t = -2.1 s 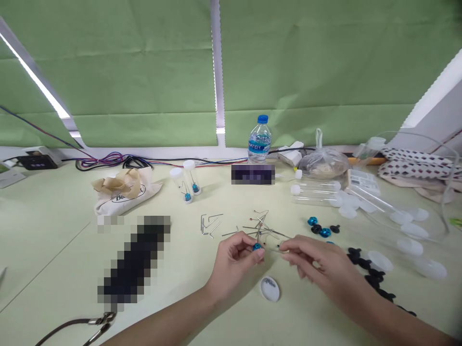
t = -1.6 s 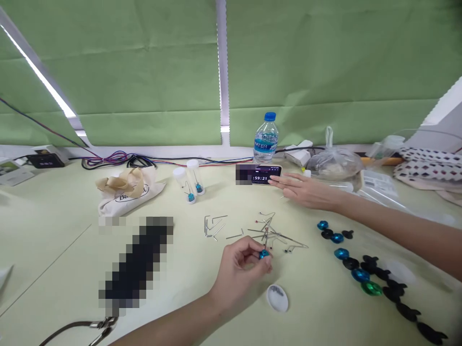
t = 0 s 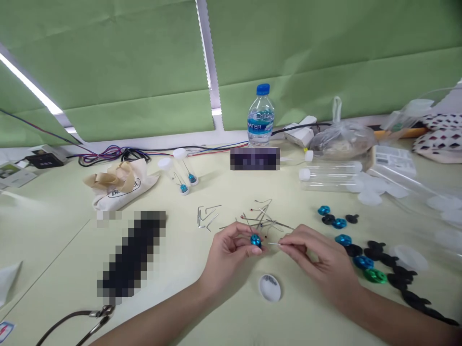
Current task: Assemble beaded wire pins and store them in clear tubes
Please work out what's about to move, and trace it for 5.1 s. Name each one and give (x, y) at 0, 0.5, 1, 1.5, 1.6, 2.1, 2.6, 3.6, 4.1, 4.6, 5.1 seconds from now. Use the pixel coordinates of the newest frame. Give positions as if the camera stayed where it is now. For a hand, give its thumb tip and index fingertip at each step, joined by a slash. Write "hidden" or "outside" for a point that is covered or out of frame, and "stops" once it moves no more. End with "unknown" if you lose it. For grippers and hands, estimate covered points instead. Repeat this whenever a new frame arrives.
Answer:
blue bead with wire pins: (256, 240) (257, 242) (258, 243) (259, 247) (258, 248) (258, 245) (250, 241) (248, 235) (251, 238) (251, 243) (248, 238)
small metal hex key: (274, 243) (271, 244) (271, 246) (271, 249) (271, 250) (270, 248) (273, 246) (262, 235) (265, 239) (266, 244) (268, 243)
left hand: (264, 248)/(259, 236) (266, 251)/(263, 243) (265, 250)/(266, 246) (266, 254)/(267, 250) (266, 255)/(267, 251) (262, 252)/(271, 246) (259, 243)/(262, 250) (254, 235)/(255, 242) (261, 245)/(260, 242) (261, 247)/(264, 250) (259, 240)/(259, 247)
right hand: (286, 244)/(280, 249) (286, 248)/(277, 250) (286, 250)/(275, 251) (287, 249)/(275, 252) (285, 249)/(275, 252) (281, 248)/(273, 251) (279, 248)/(272, 243) (279, 249)/(264, 233) (285, 251)/(270, 243) (284, 247)/(272, 252) (287, 245)/(270, 237)

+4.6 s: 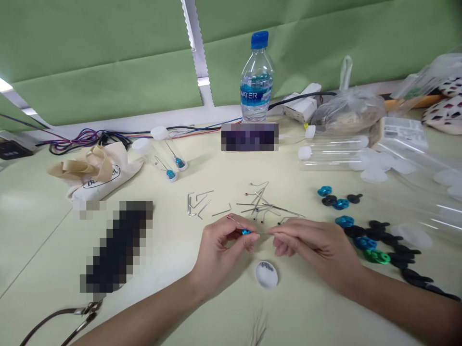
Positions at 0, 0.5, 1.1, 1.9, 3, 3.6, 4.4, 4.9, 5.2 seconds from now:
left hand: (257, 236)/(260, 239) (254, 228)/(254, 235) (263, 242)/(260, 238) (264, 242)/(262, 242) (256, 228)/(254, 232) (257, 234)/(255, 229) (257, 235)/(254, 233) (260, 239)/(258, 238) (261, 241)/(260, 241)
right hand: (283, 235)/(269, 241) (286, 231)/(266, 224) (301, 247)/(275, 237) (299, 249)/(276, 240) (287, 239)/(266, 223) (294, 246)/(265, 232) (288, 242)/(263, 231) (291, 241)/(265, 234) (287, 239)/(265, 235)

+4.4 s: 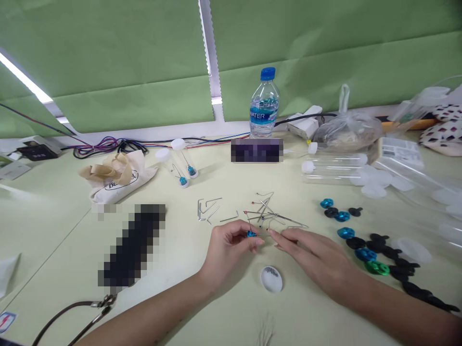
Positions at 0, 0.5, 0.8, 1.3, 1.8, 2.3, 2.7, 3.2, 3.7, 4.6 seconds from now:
blue bead with wire pins: (251, 234) (253, 237) (254, 239) (255, 238) (256, 242) (257, 245) (254, 240) (253, 237) stops
small metal hex key: (266, 237) (267, 240) (267, 242) (268, 242) (270, 245) (270, 247) (269, 243) (266, 241) (270, 242) (274, 240)
left hand: (264, 240)/(261, 239) (266, 244)/(264, 243) (267, 245)/(267, 246) (269, 242)/(264, 247) (270, 247)/(267, 250) (270, 249)/(270, 254) (268, 242)/(266, 247) (269, 242)/(265, 243) (268, 241)/(265, 244) (265, 238)/(262, 241)
right hand: (292, 248)/(269, 237) (294, 248)/(271, 240) (291, 245)/(270, 241) (293, 251)/(274, 242) (293, 254)/(276, 247) (284, 248)/(275, 256) (278, 252)/(267, 244) (289, 246)/(272, 247) (287, 244)/(270, 242) (278, 250)/(269, 239)

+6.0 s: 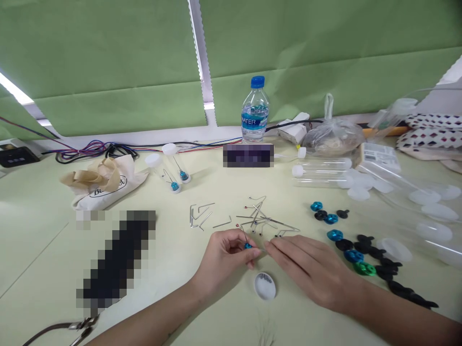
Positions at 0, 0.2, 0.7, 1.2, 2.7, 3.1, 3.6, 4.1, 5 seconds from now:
blue bead with wire pins: (248, 246) (248, 246) (247, 245) (246, 248) (238, 227) (240, 230) (233, 230) (232, 231) (237, 228)
small metal hex key: (261, 249) (262, 250) (261, 247) (261, 249) (261, 244) (271, 226) hidden hidden hidden
clear tube with white cap: (322, 182) (322, 182) (322, 182) (322, 182) (322, 182) (322, 182) (320, 181) (307, 176) (299, 181)
left hand: (262, 251)/(260, 254) (263, 251)/(260, 253) (261, 249)/(259, 254) (260, 252)/(259, 252) (239, 226)/(246, 225) (242, 229)/(245, 228) (242, 232)/(239, 235) (242, 234)/(239, 236) (240, 227)/(241, 233)
right hand: (292, 264)/(269, 252) (286, 260)/(267, 252) (268, 247)/(258, 238) (268, 246)/(272, 259) (271, 240)/(270, 251) (286, 229)/(284, 236) (296, 187)/(296, 191) (326, 161)/(330, 174) (331, 151)/(324, 156)

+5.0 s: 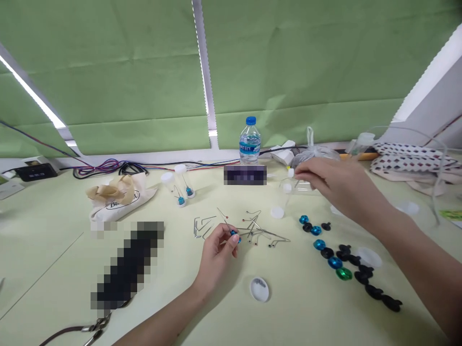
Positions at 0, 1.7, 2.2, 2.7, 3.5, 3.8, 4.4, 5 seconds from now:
blue bead with wire pins: (235, 235) (233, 236) (234, 238) (247, 247) (246, 248) (247, 249) (247, 252) (249, 254)
black knob with stem: (344, 249) hidden (273, 267) (272, 264) (261, 248) (262, 252) (263, 256) (264, 258)
left hand: (237, 234)/(238, 239) (232, 232)/(239, 227) (234, 234)/(232, 233) (250, 252)/(247, 243) (251, 253)/(248, 244) (252, 256)/(247, 247) (253, 259)/(248, 249) (254, 263)/(248, 251)

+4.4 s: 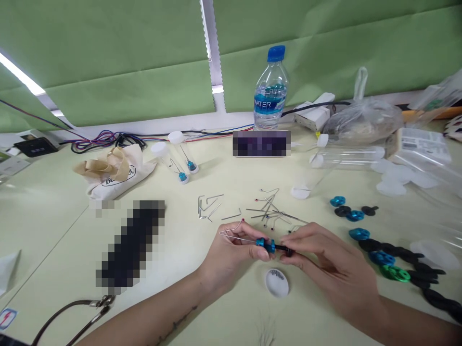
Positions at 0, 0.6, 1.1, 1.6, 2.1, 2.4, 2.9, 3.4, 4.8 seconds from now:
blue bead with wire pins: (265, 245) (267, 248) (267, 250) (268, 251) (268, 251) (269, 250) (258, 236) (261, 239) (259, 235)
black knob with stem: (285, 250) (287, 253) (287, 252) (288, 253) (288, 251) (287, 252) (277, 236) (280, 240) (277, 237)
left hand: (274, 255)/(265, 242) (274, 260)/(267, 245) (276, 264)/(269, 246) (276, 266)/(270, 248) (276, 265)/(270, 247) (277, 264)/(270, 247) (267, 244)/(258, 235) (269, 248)/(259, 237) (266, 244)/(260, 234)
right hand: (288, 254)/(285, 252) (287, 259)/(287, 254) (286, 260)/(283, 252) (285, 257)/(283, 253) (282, 244)/(281, 258) (280, 236)/(288, 266) (289, 236)/(275, 226) (282, 245)/(278, 239) (280, 243)/(277, 231)

